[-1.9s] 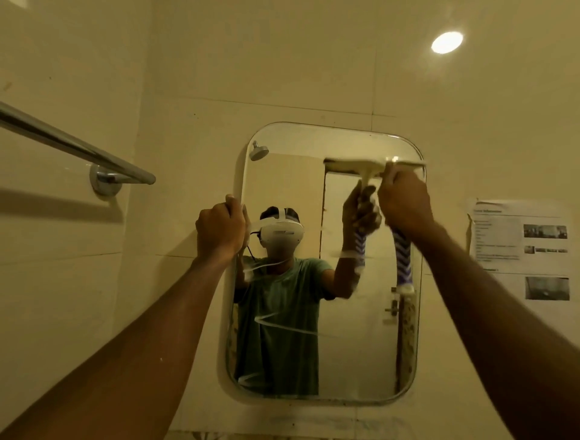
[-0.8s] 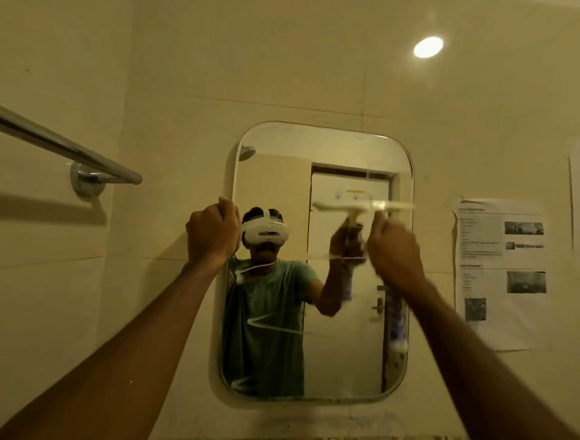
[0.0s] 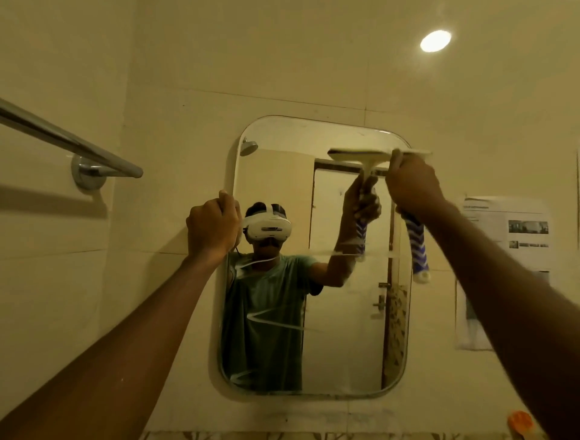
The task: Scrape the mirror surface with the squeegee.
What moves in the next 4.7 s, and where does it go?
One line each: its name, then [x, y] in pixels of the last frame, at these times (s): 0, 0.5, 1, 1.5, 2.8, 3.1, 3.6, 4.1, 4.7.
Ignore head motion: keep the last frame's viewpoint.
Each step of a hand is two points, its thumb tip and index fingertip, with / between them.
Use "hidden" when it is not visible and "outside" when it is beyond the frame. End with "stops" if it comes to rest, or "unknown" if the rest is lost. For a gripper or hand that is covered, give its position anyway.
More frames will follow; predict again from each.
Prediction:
white squeegee with blue striped handle: [406, 195] [410, 196] [395, 253] [359, 249] [333, 283] [361, 315] [382, 321] [367, 285] [385, 302]
left hand: [219, 192]/[229, 219] [218, 193]/[229, 220] [221, 195]/[231, 219] [217, 191]/[225, 213] [221, 200]/[229, 225] [221, 220]/[226, 241] [223, 222]/[227, 242] [217, 218]/[221, 239] [218, 219]/[221, 239]
right hand: [395, 149]/[388, 179] [395, 147]/[389, 182] [381, 205]/[374, 234] [344, 198]/[336, 230] [323, 239]/[313, 268] [349, 270]/[339, 301] [373, 276]/[360, 307] [358, 248]/[347, 273] [373, 269]/[362, 292]

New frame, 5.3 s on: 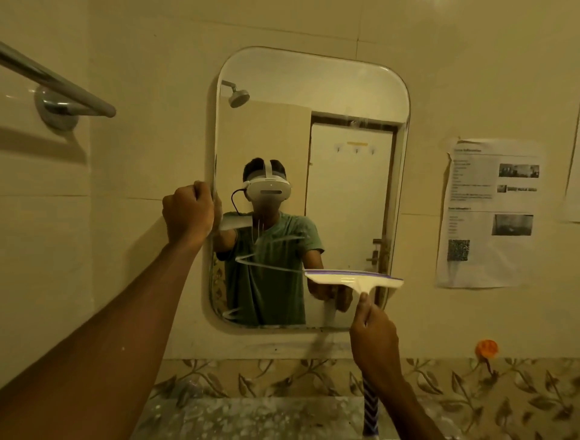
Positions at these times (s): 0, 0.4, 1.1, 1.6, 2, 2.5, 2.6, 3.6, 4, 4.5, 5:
white squeegee with blue striped handle: [366, 327] [369, 269] [312, 283] [290, 212] [267, 325] [274, 329] [286, 318] [371, 340] [366, 347] [303, 339] [275, 329]
left hand: [193, 182]/[204, 207] [194, 184]/[205, 210] [197, 186]/[209, 210] [191, 186]/[209, 208] [191, 181]/[210, 208] [197, 192]/[211, 212] [200, 199]/[211, 220] [200, 216]/[207, 243] [199, 217]/[207, 241] [200, 220]/[207, 249] [201, 217]/[211, 243]
right hand: [362, 295]/[350, 319] [367, 236]/[353, 258] [309, 250]/[292, 269] [291, 168]/[273, 193] [260, 288]/[246, 311] [267, 293]/[253, 319] [282, 279]/[269, 307] [366, 301]/[355, 328] [366, 312]/[353, 340] [304, 301]/[288, 327] [274, 294]/[259, 319]

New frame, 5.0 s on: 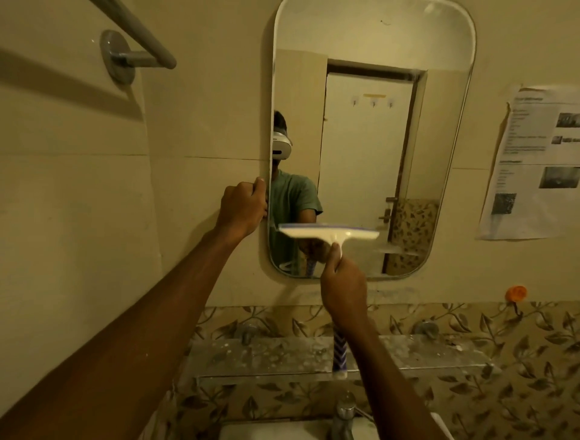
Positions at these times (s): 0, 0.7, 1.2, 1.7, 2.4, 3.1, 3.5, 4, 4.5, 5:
white squeegee with blue striped handle: [337, 278] [328, 278] [333, 270] [351, 237] [411, 146] [439, 98] [441, 91] [440, 81] [447, 98] [411, 205]
left hand: [258, 175]/[267, 201] [257, 167]/[268, 199] [259, 171]/[267, 200] [260, 172]/[263, 197] [256, 112]/[261, 137] [272, 62]/[272, 95] [271, 61]/[268, 95] [272, 61]/[267, 96] [273, 59]/[269, 97] [272, 70]/[269, 107]
right hand: [334, 246]/[320, 269] [323, 243]/[311, 266] [328, 233]/[316, 259] [348, 198]/[335, 224] [416, 93]/[395, 131] [436, 36]/[417, 78] [441, 30]/[421, 75] [442, 14]/[424, 60] [445, 31]/[428, 79] [408, 166]/[387, 197]

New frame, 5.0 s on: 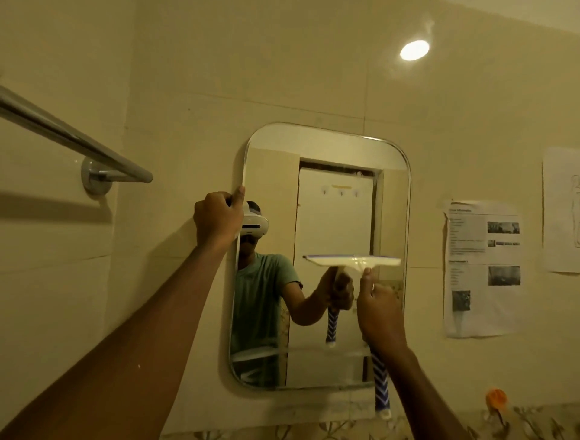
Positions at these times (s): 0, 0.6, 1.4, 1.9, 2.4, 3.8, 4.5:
white squeegee with blue striped handle: [372, 308] [374, 282] [374, 331] [361, 374] [338, 379] [298, 393] [303, 384]
left hand: [241, 185]/[237, 214] [237, 219]/[234, 245] [235, 264]/[227, 292] [235, 284]/[223, 315] [235, 288]/[224, 321] [214, 309]/[227, 337] [217, 314]/[230, 340]
right hand: [366, 270]/[350, 299] [368, 247]/[359, 252] [367, 293]/[355, 311] [352, 342]/[343, 364] [330, 349]/[317, 355] [278, 379]/[282, 401] [269, 382]/[280, 381]

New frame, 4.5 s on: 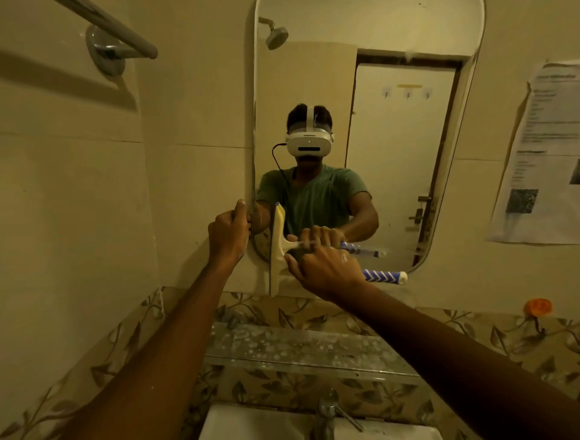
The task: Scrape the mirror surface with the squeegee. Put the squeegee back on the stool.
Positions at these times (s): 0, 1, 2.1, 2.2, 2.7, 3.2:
white squeegee with blue striped handle: [319, 265] [454, 300] outside outside outside outside
left hand: [239, 199]/[253, 223] [258, 213]/[251, 220] outside outside outside outside
right hand: [285, 258]/[300, 262] [420, 280]/[448, 310] outside outside outside outside

